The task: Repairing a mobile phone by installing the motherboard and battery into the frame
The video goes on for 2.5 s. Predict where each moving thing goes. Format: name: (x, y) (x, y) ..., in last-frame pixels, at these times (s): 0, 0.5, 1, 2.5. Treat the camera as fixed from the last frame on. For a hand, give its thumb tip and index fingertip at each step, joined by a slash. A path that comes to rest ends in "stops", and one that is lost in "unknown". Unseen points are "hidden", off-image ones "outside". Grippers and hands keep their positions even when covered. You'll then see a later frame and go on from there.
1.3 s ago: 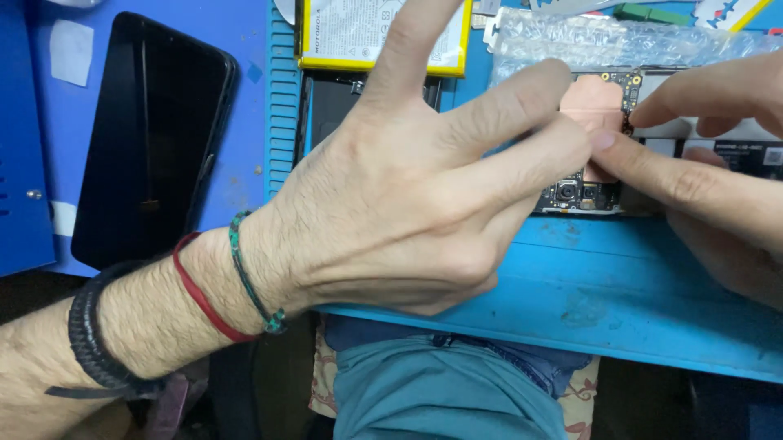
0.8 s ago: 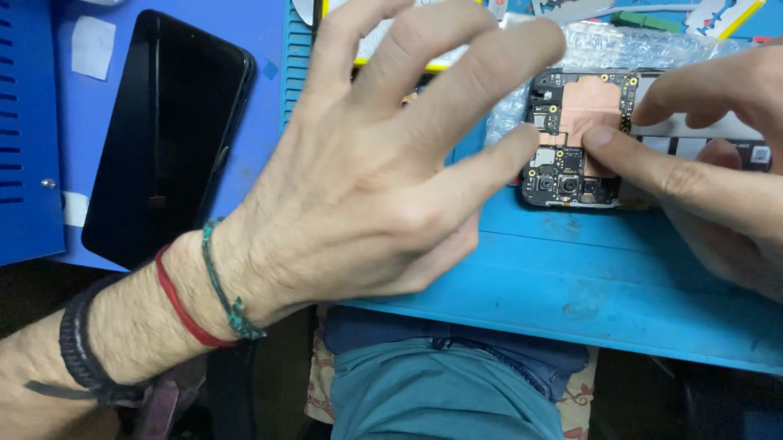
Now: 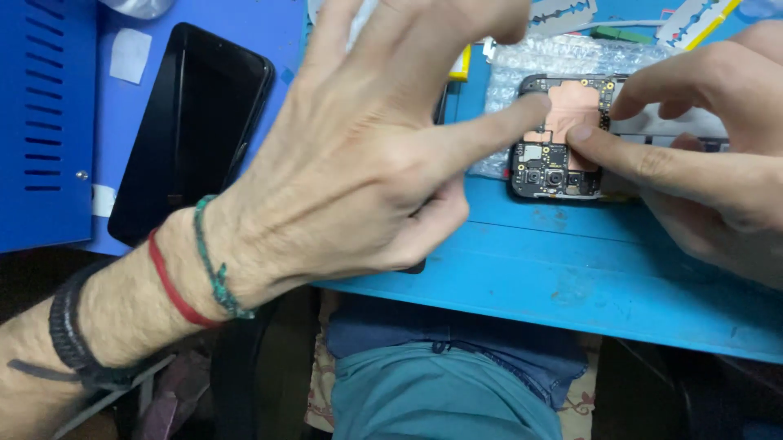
open phone frame with copper-shielded motherboard: (641, 139) (641, 139) (632, 147) (573, 207)
left hand: (435, 165)/(558, 88) (472, 197)/(530, 134) (504, 205)/outside (524, 277)/(554, 106)
right hand: (629, 152)/(566, 119) (637, 139)/(564, 125) (606, 209)/(566, 122) (568, 298)/(541, 166)

